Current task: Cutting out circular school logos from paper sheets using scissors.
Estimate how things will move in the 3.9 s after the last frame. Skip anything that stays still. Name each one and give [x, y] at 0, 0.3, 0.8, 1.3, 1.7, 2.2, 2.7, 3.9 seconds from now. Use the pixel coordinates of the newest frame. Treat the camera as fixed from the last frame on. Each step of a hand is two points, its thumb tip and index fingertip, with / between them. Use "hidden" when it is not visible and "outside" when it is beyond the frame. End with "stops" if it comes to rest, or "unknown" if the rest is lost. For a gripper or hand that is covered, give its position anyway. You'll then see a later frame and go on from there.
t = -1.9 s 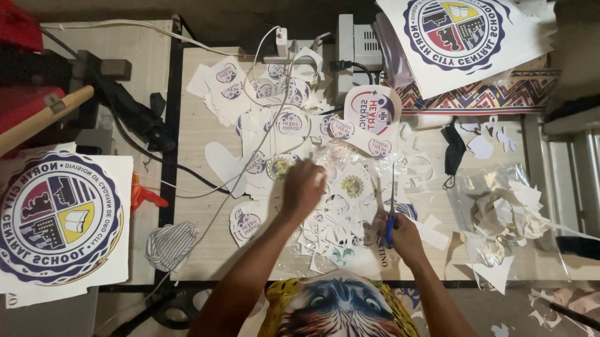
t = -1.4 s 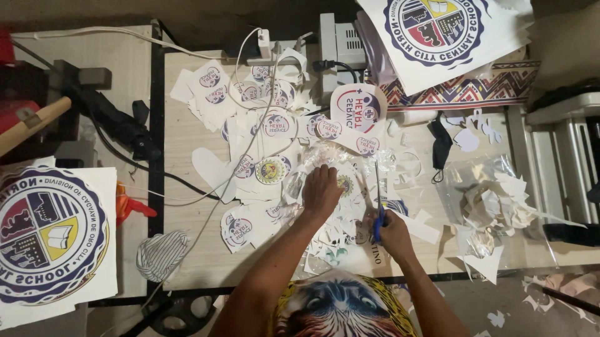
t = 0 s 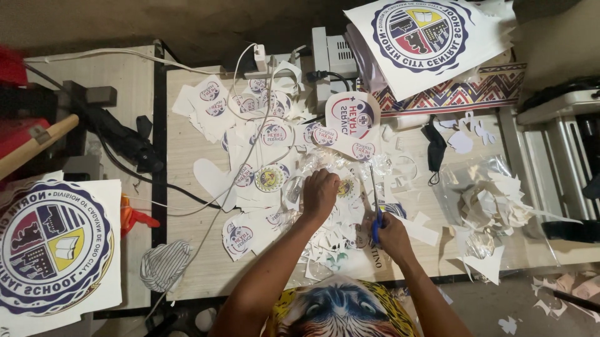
blue-handled scissors: [377, 213] [378, 214] [360, 225] [359, 221] [354, 227] [355, 227] [358, 226] [377, 228]
paper with round yellow logo: [345, 187] [345, 186] [336, 170] [339, 181] [335, 191] [335, 191] [330, 190] [324, 193]
left hand: [341, 184]/[336, 182] [340, 180]/[338, 175] [324, 179]/[317, 177] [334, 193]/[328, 183] [342, 196]/[343, 209] [342, 197]/[343, 203] [338, 196]/[335, 208] [331, 204]/[328, 207]
right hand: [366, 222]/[372, 224] [366, 222]/[371, 225] [347, 238]/[348, 238] [345, 239]/[346, 236] [341, 246]/[342, 244] [343, 247]/[345, 248] [349, 245]/[353, 247] [379, 251]/[388, 252]

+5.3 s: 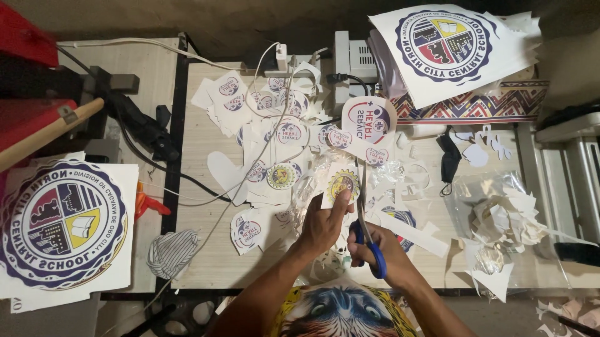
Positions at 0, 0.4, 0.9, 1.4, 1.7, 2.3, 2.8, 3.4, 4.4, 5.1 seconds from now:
blue-handled scissors: [364, 227] [363, 227] [369, 228] [378, 230] [385, 230] [393, 232] [361, 229] [367, 227] [378, 226] [388, 228]
paper with round yellow logo: [343, 187] [342, 187] [340, 186] [340, 188] [339, 190] [337, 193] [332, 174] [343, 188] [339, 190] [336, 193]
left hand: [345, 197]/[347, 209] [344, 197]/[347, 209] [342, 192]/[342, 211] [337, 201]/[341, 209] [336, 199]/[332, 218] [335, 202]/[329, 217] [336, 180]/[343, 196] [347, 193]/[347, 210] [341, 196]/[339, 214] [338, 202]/[338, 211]
right hand: [348, 246]/[351, 245] [348, 244]/[351, 247] [358, 245]/[363, 248] [369, 249]/[373, 252] [381, 252]/[383, 254] [395, 251]/[398, 253] [349, 248]/[356, 251] [354, 245]/[357, 245] [372, 247]/[378, 251] [389, 252]/[392, 251]

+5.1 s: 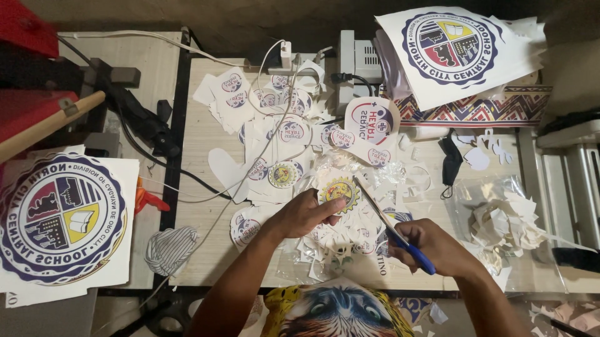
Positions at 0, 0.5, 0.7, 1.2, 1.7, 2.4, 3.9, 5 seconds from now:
blue-handled scissors: [390, 229] [388, 227] [368, 228] [358, 226] [364, 226] [372, 228] [387, 225] [369, 227]
paper with round yellow logo: [339, 193] [336, 185] [330, 175] [335, 181] [340, 188] [338, 191] [338, 180] [343, 192]
left hand: [342, 202]/[341, 211] [335, 193]/[339, 198] [344, 185]/[348, 189] [344, 184]/[344, 200] [349, 192]/[345, 214] [348, 196]/[344, 212] [345, 200]/[337, 214] [346, 196]/[344, 217]
right hand: [390, 254]/[393, 252] [389, 253]/[392, 251] [361, 249]/[362, 250] [348, 247]/[353, 250] [353, 246]/[356, 245] [364, 248]/[369, 252] [386, 252]/[387, 249] [360, 250]/[362, 248]

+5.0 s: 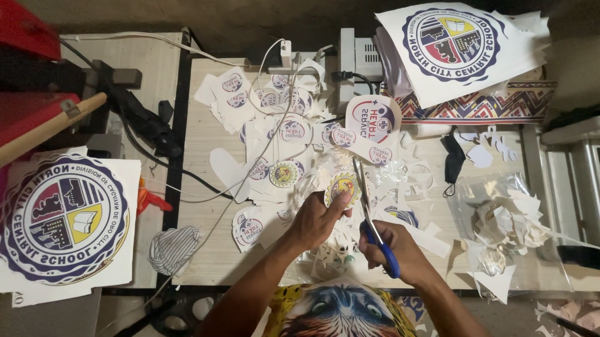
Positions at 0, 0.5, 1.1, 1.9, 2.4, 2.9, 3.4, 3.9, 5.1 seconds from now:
blue-handled scissors: [369, 225] [379, 226] [388, 228] [385, 225] [371, 224] [372, 223] [382, 221] [384, 219] [371, 235]
paper with round yellow logo: [343, 190] [341, 190] [341, 194] [338, 198] [343, 234] [280, 179] stops
paper with round yellow logo: hidden hidden hidden hidden [357, 194] [357, 194] [357, 194] [357, 194] [334, 186]
left hand: [346, 193]/[344, 214] [345, 194]/[343, 212] [345, 201]/[342, 215] [341, 205]/[336, 224] [337, 231]/[333, 231] [274, 185]/[271, 183] [305, 193]/[302, 186] [360, 200]/[356, 186] [325, 194]/[320, 190]
right hand: [360, 247]/[363, 245] [372, 248]/[377, 250] [386, 253]/[393, 252] [381, 255]/[375, 244] [353, 238]/[360, 236] [362, 239]/[376, 240] [373, 233]/[376, 229] [373, 230]/[379, 232] [357, 249]/[362, 247]

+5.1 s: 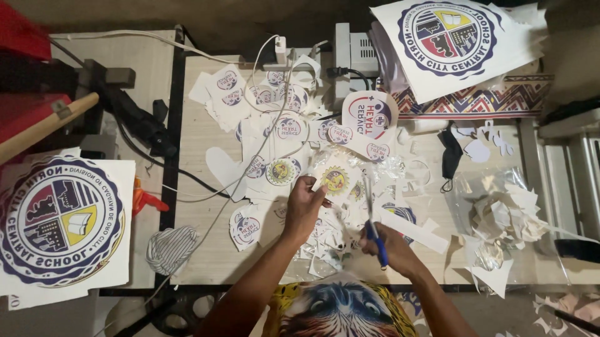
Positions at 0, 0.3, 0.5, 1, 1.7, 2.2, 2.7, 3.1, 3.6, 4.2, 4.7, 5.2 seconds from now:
blue-handled scissors: [372, 227] [363, 224] [362, 224] [359, 228] [361, 227] [368, 227] [374, 227] [380, 228] [358, 226] [358, 221] [361, 222] [366, 222]
paper with round yellow logo: [335, 180] [341, 186] [341, 188] [336, 193] [336, 192] [334, 190] [333, 191] [334, 193] [330, 176] [338, 188] stops
left hand: [326, 187]/[321, 184] [333, 198]/[326, 185] [336, 200]/[335, 189] [346, 200]/[343, 198] [345, 198]/[346, 199] [341, 211]/[345, 196] [340, 201]/[336, 202] [337, 204]/[333, 204] [357, 208]/[345, 198] [341, 201]/[343, 193] [338, 195]/[342, 204] [336, 194]/[337, 208]
right hand: [359, 242]/[364, 240] [350, 247]/[352, 241] [350, 246]/[352, 242] [347, 252]/[351, 248] [351, 249]/[353, 248] [359, 246]/[364, 249] [372, 251]/[376, 252] [377, 250]/[385, 252] [350, 248]/[351, 249] [343, 244]/[347, 243] [351, 244]/[355, 244] [361, 247]/[362, 247]

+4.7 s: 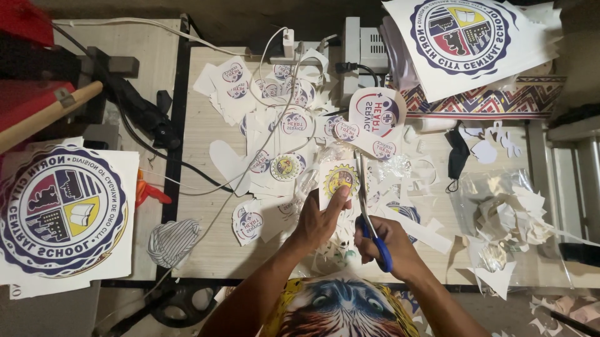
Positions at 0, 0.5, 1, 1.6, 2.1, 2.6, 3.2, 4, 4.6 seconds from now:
blue-handled scissors: [366, 218] [370, 218] [381, 222] [391, 224] [365, 224] [367, 219] [371, 220] [387, 225] [380, 225]
paper with round yellow logo: [341, 183] [341, 183] [341, 185] [339, 188] [334, 170] [346, 184] [346, 185] [343, 189] [338, 181]
left hand: [344, 190]/[346, 200] [342, 189]/[342, 203] [337, 208]/[346, 194] [337, 196]/[334, 198] [347, 187]/[351, 199] [347, 194]/[349, 203] [344, 193]/[343, 209] [341, 198]/[337, 216] [337, 190]/[321, 209]
right hand: [355, 239]/[359, 240] [365, 243]/[366, 243] [376, 245]/[379, 245] [390, 248]/[395, 248] [357, 247]/[359, 246] [354, 245]/[356, 240] [364, 245]/[367, 243] [386, 251]/[394, 251] [379, 254]/[380, 251]

